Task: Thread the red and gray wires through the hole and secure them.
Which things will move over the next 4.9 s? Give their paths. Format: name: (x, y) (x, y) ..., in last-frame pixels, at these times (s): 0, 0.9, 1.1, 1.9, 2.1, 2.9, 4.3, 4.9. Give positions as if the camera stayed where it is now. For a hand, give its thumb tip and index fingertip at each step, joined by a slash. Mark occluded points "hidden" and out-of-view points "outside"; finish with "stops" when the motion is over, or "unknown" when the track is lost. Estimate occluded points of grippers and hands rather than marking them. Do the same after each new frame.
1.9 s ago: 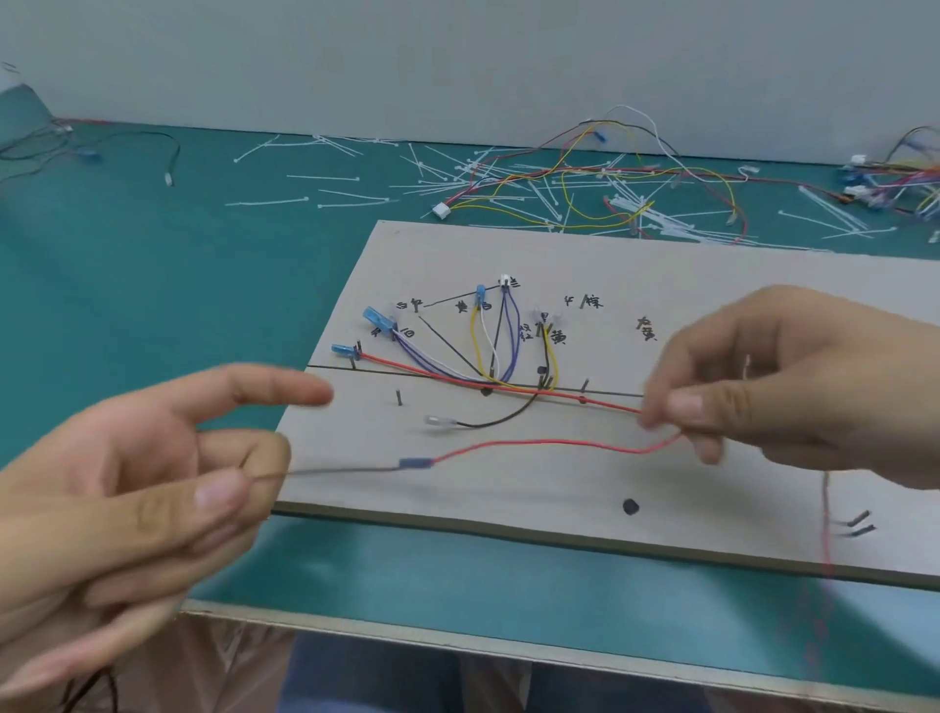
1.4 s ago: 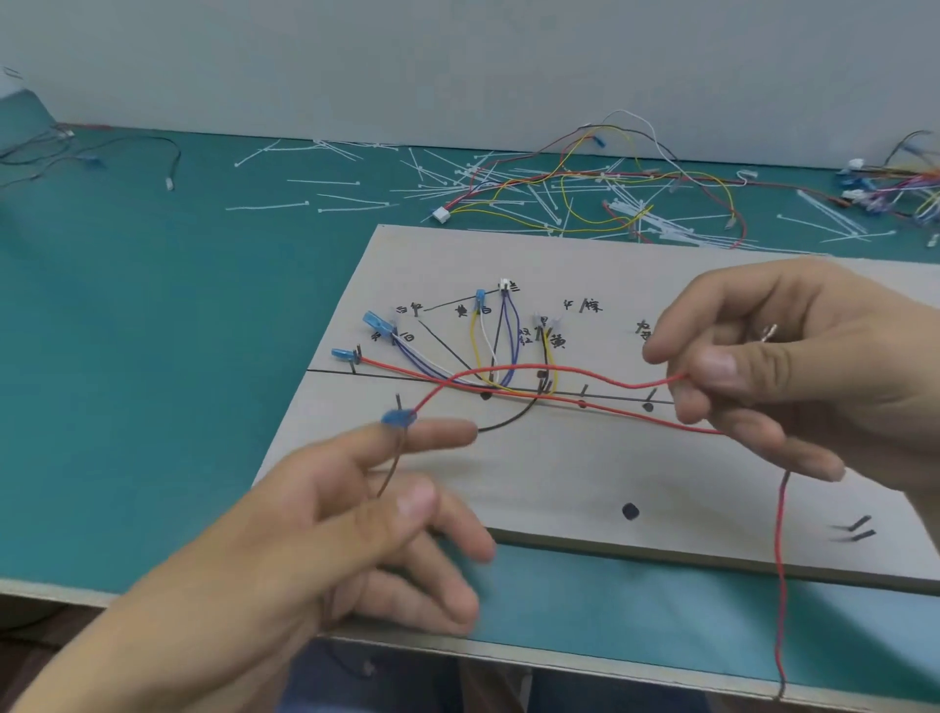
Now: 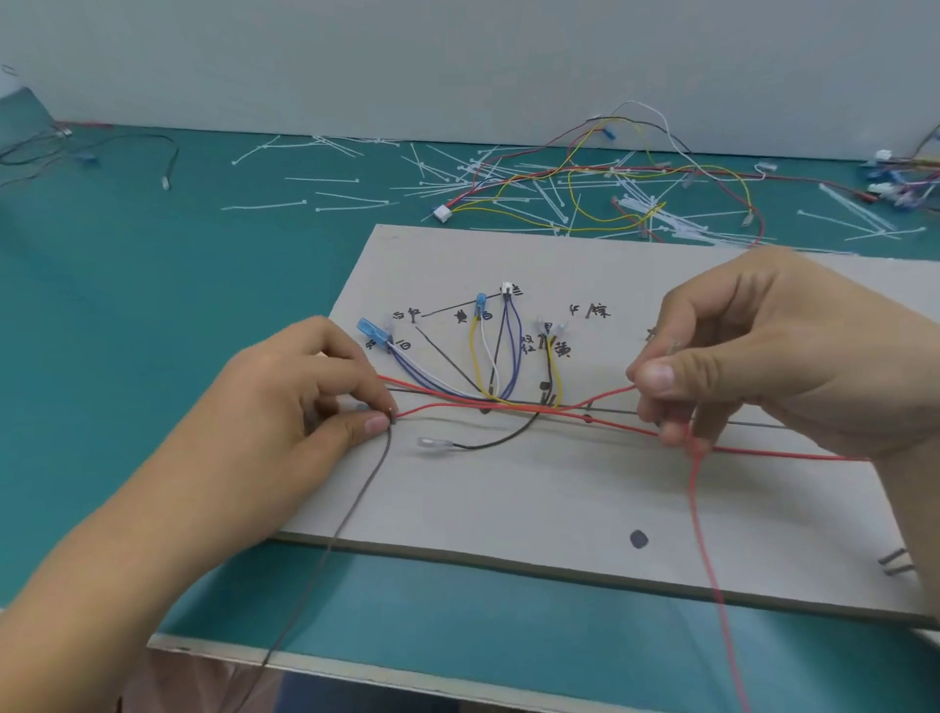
red and gray wire with connectors: (624, 390) (648, 402) (651, 401) (644, 421) (639, 413) (572, 400) (556, 421) (478, 419)
left hand: (378, 422)/(391, 426) (508, 376)/(499, 365) (497, 432)/(494, 387) (486, 386)/(493, 383) (512, 396)/(484, 395) (520, 392)/(529, 384) (532, 396)/(583, 371) (519, 345)/(527, 348)
right hand: (638, 390)/(641, 384) (620, 383)/(640, 390) (620, 377)/(640, 384) (618, 395)/(642, 403) (622, 380)/(642, 389) (570, 300)/(629, 334) (550, 294)/(582, 339) (543, 294)/(581, 332)

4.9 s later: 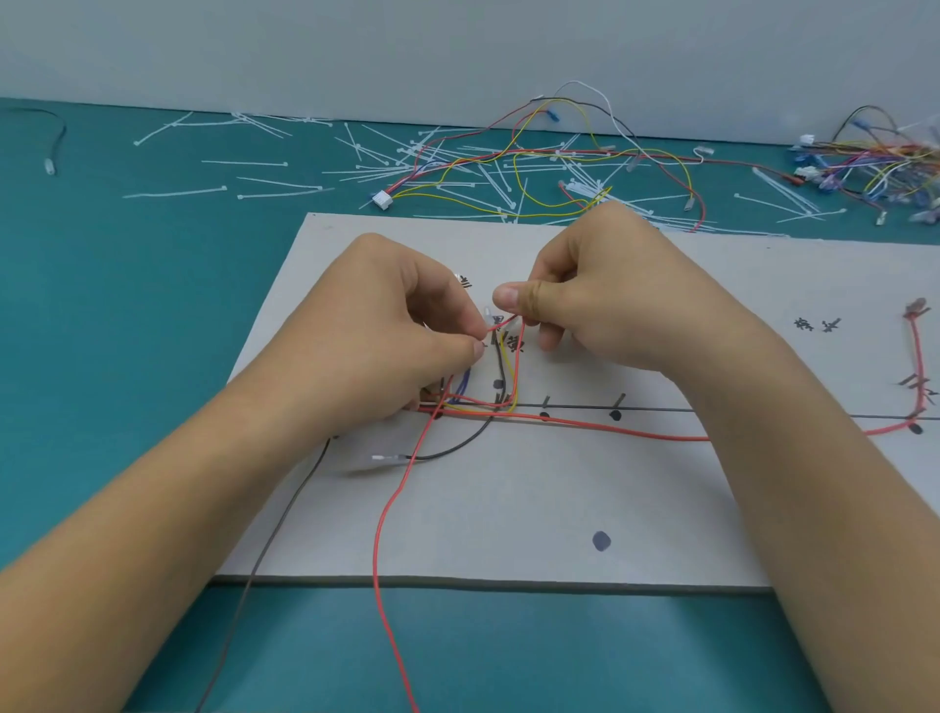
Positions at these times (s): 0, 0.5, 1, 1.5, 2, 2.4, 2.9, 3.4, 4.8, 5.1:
red and gray wire with connectors: (430, 423) (436, 423) (444, 436) (496, 442) (529, 449) (542, 424) (579, 410) (586, 412) (468, 397) (479, 398)
left hand: (471, 342)/(479, 345) (462, 341)/(472, 343) (463, 361)/(483, 360) (490, 389)/(504, 386) (507, 400)/(491, 403) (516, 398)/(496, 387) (514, 394)/(530, 379) (546, 402)/(548, 403) (425, 408)/(448, 379) (445, 402)/(478, 394)
right hand: (493, 285)/(534, 324) (517, 305)/(528, 333) (496, 316)/(511, 303) (501, 320)/(505, 312) (501, 346)/(559, 347) (593, 442)/(559, 438) (624, 396)/(629, 405) (629, 404)/(624, 415) (499, 388)/(496, 397) (534, 387)/(512, 399)

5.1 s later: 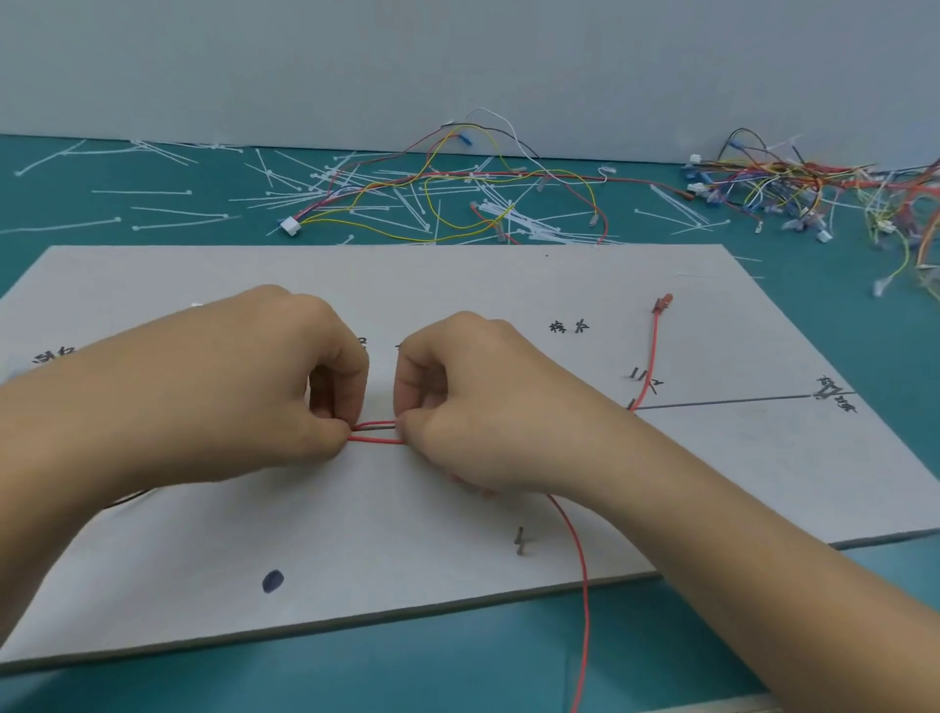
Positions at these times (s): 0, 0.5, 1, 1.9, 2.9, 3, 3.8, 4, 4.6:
red and gray wire with connectors: (376, 423) (392, 420) (403, 411) (441, 420) (543, 402) (543, 406) (556, 412) (555, 411) (398, 414)
left hand: (339, 431)/(376, 420) (370, 424)/(383, 415) (375, 416)/(383, 409) (394, 424)/(395, 421) (489, 415)/(493, 421) (490, 414)/(492, 422) (484, 409)/(487, 420) (486, 409)/(481, 423) (290, 437)/(315, 410)
right hand: (434, 408)/(410, 422) (420, 416)/(407, 425) (440, 405)/(428, 412) (511, 412)/(511, 388) (597, 376)/(596, 375) (599, 385)/(603, 386) (627, 406)/(631, 409) (621, 407)/(631, 414) (498, 382)/(495, 384)

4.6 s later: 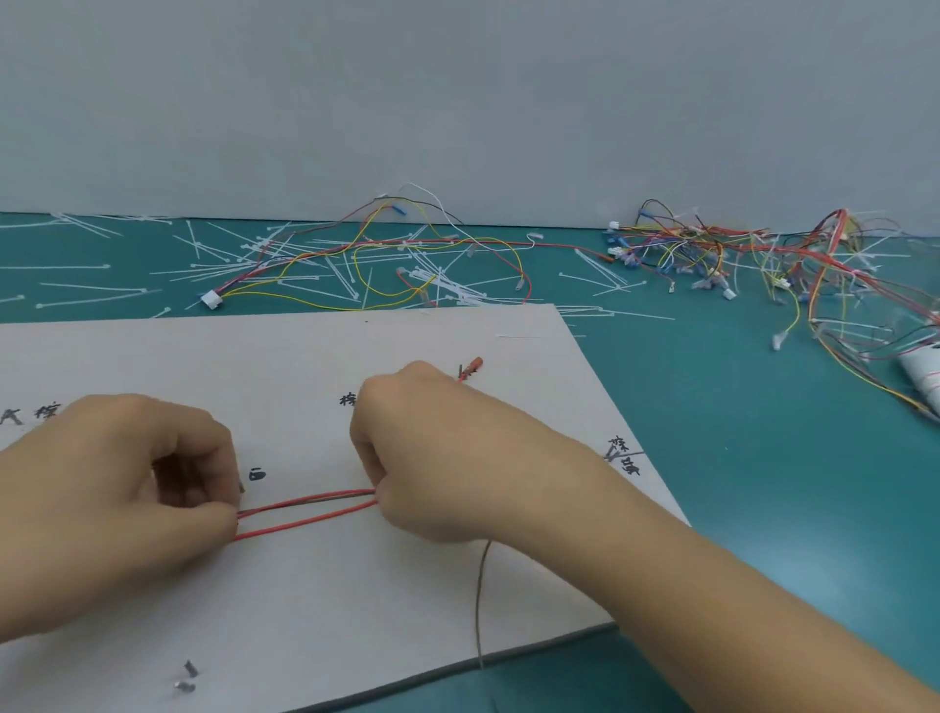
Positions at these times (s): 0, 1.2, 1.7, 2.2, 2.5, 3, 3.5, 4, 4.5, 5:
red and gray wire with connectors: (301, 500) (315, 507) (339, 488) (388, 481) (408, 489) (441, 478) (437, 458) (437, 443) (426, 445) (430, 449)
left hand: (184, 531)/(218, 497) (232, 512)/(240, 515) (262, 498)/(273, 486) (372, 466)/(363, 481) (394, 494)/(391, 504) (414, 479)/(428, 481) (412, 477)/(429, 482) (425, 485)/(384, 435) (424, 493)/(372, 449) (405, 498)/(361, 481)
right hand: (403, 461)/(394, 467) (417, 485)/(409, 501) (432, 471)/(424, 477) (420, 475)/(424, 480) (452, 463)/(435, 472) (473, 452)/(483, 432) (450, 393)/(450, 399) (431, 357)/(445, 371) (401, 366)/(416, 380) (396, 371)/(399, 356)

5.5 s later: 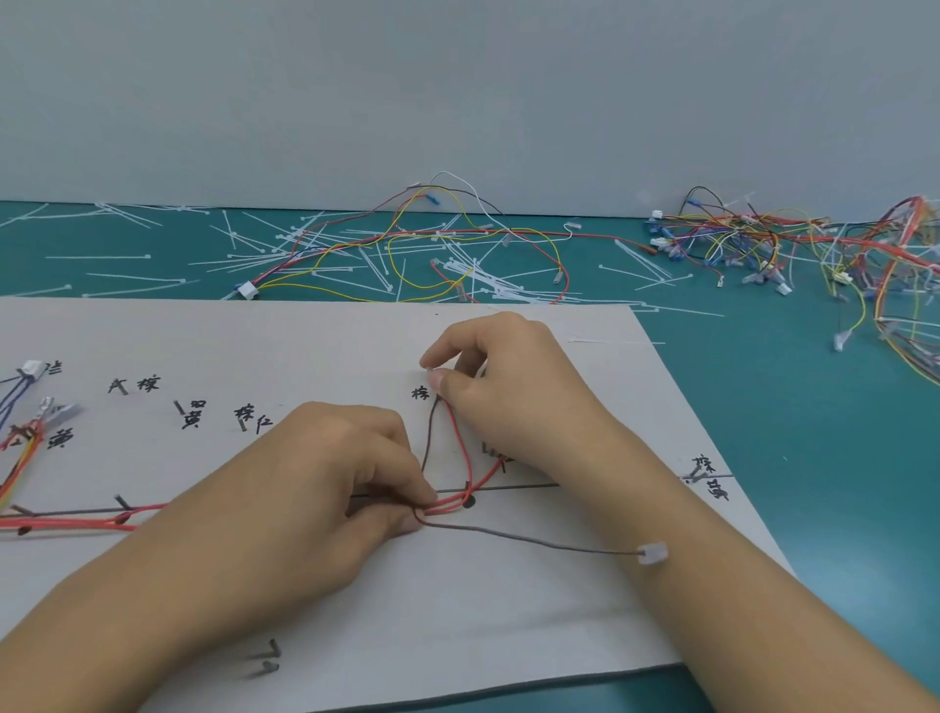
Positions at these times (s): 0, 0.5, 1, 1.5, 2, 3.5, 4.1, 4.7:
left hand: (421, 517)/(446, 512) (438, 516)/(466, 515) (450, 513)/(461, 499) (447, 503)/(478, 501) (448, 502)/(469, 469) (452, 505)/(454, 498) (456, 506)/(456, 513) (467, 500)/(466, 476)
right hand: (432, 366)/(423, 362) (447, 395)/(425, 364) (453, 430)/(421, 367) (467, 449)/(444, 409) (460, 404)/(439, 375) (457, 380)/(435, 357) (467, 493)/(501, 455) (608, 545)/(584, 532)

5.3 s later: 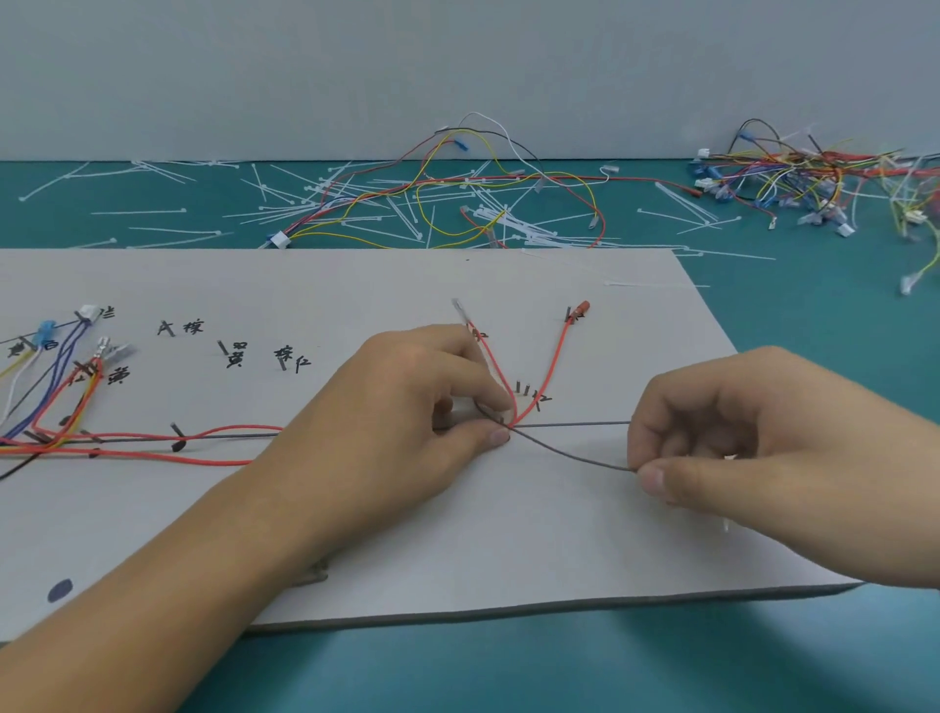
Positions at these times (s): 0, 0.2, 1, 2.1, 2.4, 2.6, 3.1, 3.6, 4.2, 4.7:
red and gray wire with connectors: (511, 403) (510, 405) (508, 406) (517, 429) (517, 428) (478, 413) (453, 402) (445, 389) stops
left hand: (503, 432)/(513, 423) (499, 426)/(502, 420) (505, 420)/(492, 422) (503, 420)/(504, 429) (492, 421)/(498, 433) (461, 424)/(463, 436) (434, 394)/(434, 408) (433, 400)/(433, 413) (434, 404)/(431, 413) (428, 418)/(444, 386)
right hand: (635, 469)/(623, 457) (654, 457)/(638, 457) (601, 434)/(522, 369) (591, 427)/(597, 436) (583, 409)/(601, 419) (547, 404)/(594, 406) (677, 380)/(631, 381) (690, 384)/(665, 376) (679, 399)/(671, 373) (677, 373)/(642, 354)

